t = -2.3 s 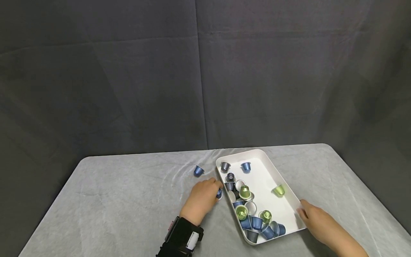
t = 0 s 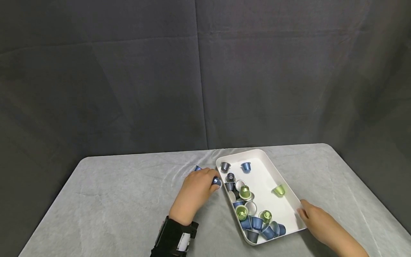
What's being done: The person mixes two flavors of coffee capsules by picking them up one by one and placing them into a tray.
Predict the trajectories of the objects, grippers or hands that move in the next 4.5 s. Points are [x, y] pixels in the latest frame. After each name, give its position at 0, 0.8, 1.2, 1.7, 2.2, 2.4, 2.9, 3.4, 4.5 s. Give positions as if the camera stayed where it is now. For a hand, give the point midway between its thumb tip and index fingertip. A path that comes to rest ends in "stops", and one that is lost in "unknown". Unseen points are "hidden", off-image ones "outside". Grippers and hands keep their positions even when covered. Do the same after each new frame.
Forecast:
blue coffee capsule: [216, 182] [231, 188] [240, 193] [250, 199] [261, 213] [261, 213] [261, 213] [259, 209] [259, 209]
left hand: [220, 180] [233, 185] [241, 190] [249, 195] [256, 204] [257, 204] [257, 204] [254, 198] unknown

